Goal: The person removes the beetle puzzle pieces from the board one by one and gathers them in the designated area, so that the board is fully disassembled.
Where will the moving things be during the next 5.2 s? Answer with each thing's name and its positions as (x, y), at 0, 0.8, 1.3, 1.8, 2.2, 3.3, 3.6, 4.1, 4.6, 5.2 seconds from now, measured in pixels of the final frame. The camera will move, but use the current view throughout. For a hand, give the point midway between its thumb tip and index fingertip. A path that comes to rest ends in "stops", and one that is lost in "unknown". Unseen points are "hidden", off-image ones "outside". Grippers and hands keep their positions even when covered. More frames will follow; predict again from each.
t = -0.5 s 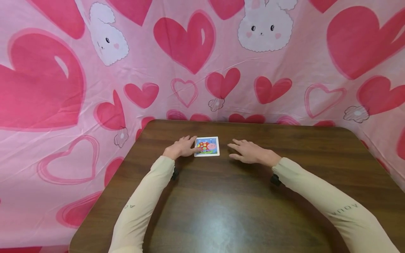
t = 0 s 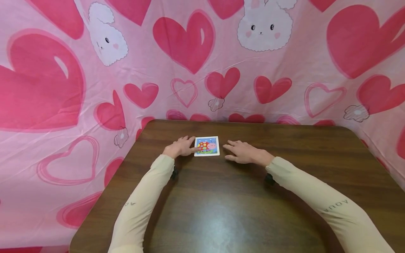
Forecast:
white-framed beetle puzzle board: (207, 146) (207, 146) (208, 147) (209, 148) (210, 148) (219, 151) (221, 152) (225, 154) (227, 155) (234, 157)
blue puzzle piece with red-yellow tab: (199, 140) (199, 140) (201, 141) (201, 142) (203, 142) (211, 145) (213, 146) (217, 147) (220, 148) (226, 150)
blue puzzle piece with side tabs: (207, 140) (207, 140) (208, 141) (208, 142) (210, 142) (218, 145) (220, 146) (224, 147) (227, 148) (234, 150)
blue corner puzzle piece: (213, 140) (213, 140) (215, 141) (215, 142) (217, 142) (225, 144) (227, 146) (231, 147) (234, 148) (241, 150)

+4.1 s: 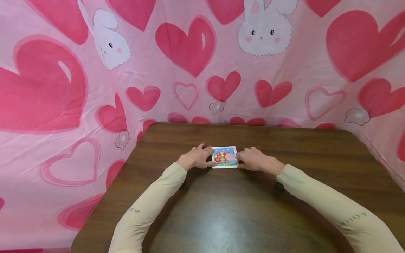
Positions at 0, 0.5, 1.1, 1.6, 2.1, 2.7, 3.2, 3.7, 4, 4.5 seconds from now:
white-framed beetle puzzle board: (225, 157) (227, 158) (234, 160) (239, 162) (242, 164) (245, 165) stops
blue puzzle piece with red-yellow tab: (217, 150) (219, 151) (226, 153) (230, 154) (234, 156) (237, 158) stops
blue puzzle piece with side tabs: (224, 150) (227, 151) (234, 153) (238, 154) (241, 156) (245, 157) (245, 157) (245, 157) hidden hidden
blue corner puzzle piece: (231, 150) (234, 151) (241, 153) (245, 155) (249, 156) (252, 158) hidden hidden hidden hidden
right hand: (238, 168) (242, 170) (250, 172) (254, 174) (258, 176) (259, 175) (249, 165) (242, 160) (239, 160) (238, 160)

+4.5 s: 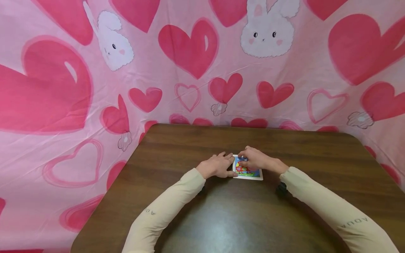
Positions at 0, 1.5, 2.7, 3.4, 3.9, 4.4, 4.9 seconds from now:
blue puzzle piece with red-yellow tab: (239, 160) (239, 160) (239, 158) (238, 157) (244, 156) (253, 155) (262, 154)
right hand: (239, 162) (239, 161) (239, 160) (237, 158) (243, 155) (251, 154) (261, 154)

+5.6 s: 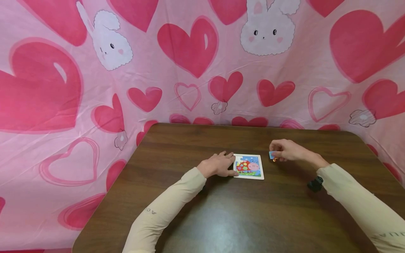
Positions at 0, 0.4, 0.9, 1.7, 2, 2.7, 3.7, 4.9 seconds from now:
blue puzzle piece with red-yellow tab: (273, 156) (277, 159) (279, 162) (281, 165) stops
right hand: (273, 154) (278, 157) (280, 160) (278, 159) (271, 156) (257, 158) (248, 162) (248, 163)

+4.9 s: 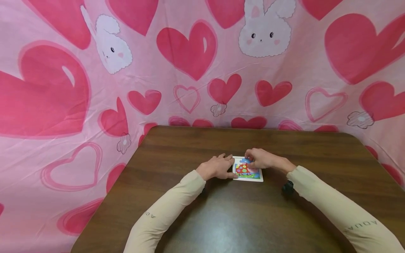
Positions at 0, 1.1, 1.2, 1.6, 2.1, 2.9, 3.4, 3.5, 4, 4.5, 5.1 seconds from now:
blue puzzle piece with side tabs: (246, 161) (246, 160) (245, 160) (245, 161) (245, 160) (254, 159) (267, 159) (269, 159) (280, 160) (288, 161) (290, 164)
right hand: (248, 164) (247, 163) (247, 162) (246, 165) (247, 165) (257, 160) (270, 160) (272, 161) (283, 160) (291, 160) (294, 164)

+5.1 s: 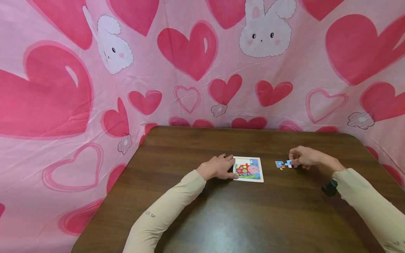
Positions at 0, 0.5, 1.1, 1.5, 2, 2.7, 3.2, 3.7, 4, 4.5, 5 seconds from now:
right hand: (294, 164) (293, 162) (277, 159) (267, 158) (258, 162) (256, 165) (255, 166) (256, 164) (254, 164) (253, 162) (260, 159)

